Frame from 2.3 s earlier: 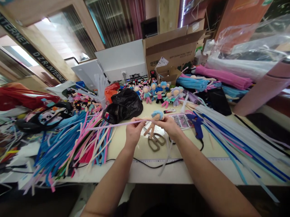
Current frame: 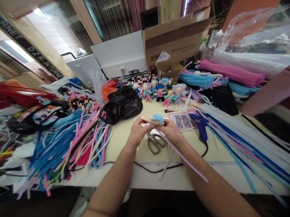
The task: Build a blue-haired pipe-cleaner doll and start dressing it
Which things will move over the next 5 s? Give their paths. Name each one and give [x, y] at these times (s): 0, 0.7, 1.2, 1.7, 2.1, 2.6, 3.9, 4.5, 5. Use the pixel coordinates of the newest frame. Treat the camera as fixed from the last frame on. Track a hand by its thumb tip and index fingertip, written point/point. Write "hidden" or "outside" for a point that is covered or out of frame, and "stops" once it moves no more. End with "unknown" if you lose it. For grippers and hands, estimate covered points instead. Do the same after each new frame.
lilac pipe cleaner: [179, 154] [177, 151] [177, 151] [175, 150] [171, 144] [170, 142] [170, 141] [169, 142] [169, 138]
left hand: [154, 125]/[150, 123] [153, 123]/[150, 123] [152, 122]/[151, 123] [149, 121]/[147, 112] [150, 124]/[152, 122] [149, 126]/[149, 127] [153, 126]/[149, 120] [154, 127]/[150, 119] [151, 122]/[152, 119]
right hand: [153, 126]/[152, 123] [153, 125]/[152, 124] [153, 124]/[152, 123] [153, 123]/[152, 122] [153, 124]/[154, 126] [152, 128]/[150, 127] [152, 128]/[152, 129] [153, 128]/[153, 129] [155, 125]/[154, 125]

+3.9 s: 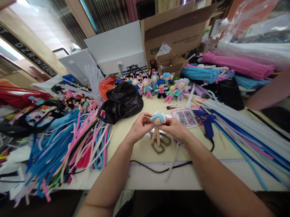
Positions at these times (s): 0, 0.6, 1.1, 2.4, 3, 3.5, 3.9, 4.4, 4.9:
blue-haired pipe-cleaner doll: [157, 125] [157, 126] [158, 123] [155, 121] [154, 120] [153, 120] [155, 120] [156, 120] [157, 121]
lilac pipe cleaner: [175, 140] [175, 140] [174, 137] [175, 138] [175, 138] [161, 122] [156, 122] stops
left hand: [157, 125]/[151, 118] [158, 126]/[153, 117] [155, 120]/[155, 117] [157, 124]/[156, 122] [155, 123]/[155, 121] [155, 123]/[155, 122] [157, 122]/[156, 122] [158, 123]/[157, 122] [159, 123]/[160, 121]
right hand: [156, 126]/[155, 127] [156, 126]/[156, 128] [159, 124]/[157, 123] [159, 123]/[162, 125] [158, 124]/[161, 123] [157, 125]/[160, 121] [158, 120]/[163, 121] [158, 121]/[157, 121] [159, 120]/[159, 121]

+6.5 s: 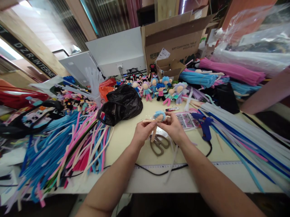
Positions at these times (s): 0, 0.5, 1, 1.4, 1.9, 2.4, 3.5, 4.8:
blue-haired pipe-cleaner doll: [157, 121] [158, 122] [155, 124] [156, 125] [156, 126] [154, 126] [149, 124] [142, 121]
lilac pipe cleaner: [157, 122] [158, 123] [156, 122] [158, 123] [158, 124] [158, 126] [161, 124] [171, 106]
left hand: [156, 122]/[155, 125] [152, 120]/[153, 119] [153, 125]/[151, 119] [141, 116]/[140, 116] [138, 114]/[136, 121] [154, 127]/[156, 128] [152, 125]/[150, 118] [141, 121]/[140, 116]
right hand: [156, 122]/[163, 115] [158, 122]/[164, 111] [159, 124]/[160, 116] [160, 124]/[161, 116] [160, 124]/[161, 116] [158, 126]/[159, 117] [160, 125]/[163, 125] unknown

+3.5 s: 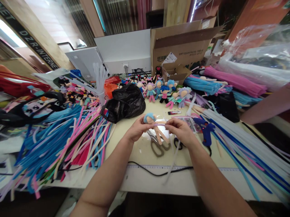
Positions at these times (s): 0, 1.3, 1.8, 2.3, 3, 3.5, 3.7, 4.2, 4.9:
blue-haired pipe-cleaner doll: [153, 124] [146, 120] [144, 119] [141, 120] [152, 121] [148, 119] [149, 119] [148, 118] [150, 123]
lilac pipe cleaner: [165, 125] [177, 109] [170, 96] [171, 102] [181, 112] [172, 105] [172, 107] [168, 105] [168, 118]
blue hot glue gun: [206, 128] [206, 128] [206, 128] [206, 128] [206, 128] [206, 128] [205, 126] [206, 125] [168, 125]
left hand: [156, 126]/[155, 118] [146, 120]/[145, 115] [143, 119]/[142, 116] [145, 119]/[144, 115] [153, 122]/[152, 115] [149, 119]/[146, 115] [149, 118]/[148, 115] [148, 117]/[146, 115] [151, 121]/[147, 117]

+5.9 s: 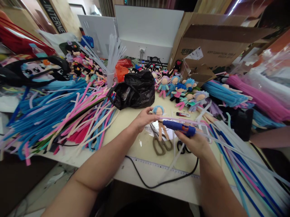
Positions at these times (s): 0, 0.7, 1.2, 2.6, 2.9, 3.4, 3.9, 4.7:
blue-haired pipe-cleaner doll: [160, 119] [160, 119] [160, 119] [160, 119] [161, 119] [159, 115] [157, 116] [152, 118]
lilac pipe cleaner: [183, 120] [184, 120] [185, 120] [186, 120] [187, 119] [191, 99] [150, 82] [95, 83]
blue hot glue gun: [180, 128] [187, 126] [188, 126] [189, 127] [189, 127] [194, 126] [194, 126] [192, 127]
right hand: [176, 131]/[179, 135] [180, 130]/[181, 131] [181, 129]/[181, 132] [182, 129]/[185, 134] [182, 129]/[184, 134] [184, 129]/[182, 132] [181, 128]/[180, 135] [181, 129]/[178, 135]

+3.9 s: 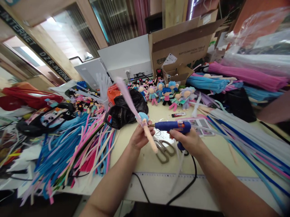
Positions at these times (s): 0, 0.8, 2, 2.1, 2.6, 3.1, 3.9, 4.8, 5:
blue-haired pipe-cleaner doll: [145, 127] [142, 130] [146, 124] [148, 125] [153, 131] [154, 132] [155, 130] [140, 122] [143, 122]
lilac pipe cleaner: [130, 101] [85, 119] [168, 104] [178, 109] [183, 133] [171, 136] [168, 129] [145, 120] [146, 121]
blue hot glue gun: [175, 127] [172, 129] [205, 123] [206, 126] [202, 134] stops
left hand: [146, 123]/[148, 119] [152, 130]/[148, 121] [144, 121]/[146, 119] [146, 123]/[148, 121] [152, 129]/[153, 123] [154, 131]/[155, 125] [151, 128]/[153, 122] [135, 121]/[139, 115] [138, 122]/[140, 115]
right hand: [169, 131]/[172, 138] [167, 133]/[169, 139] [197, 126]/[200, 130] [200, 128]/[203, 128] [193, 157]/[194, 155] [172, 138]/[170, 137] [160, 135]/[162, 135] [145, 124]/[146, 124] [145, 125]/[147, 124]

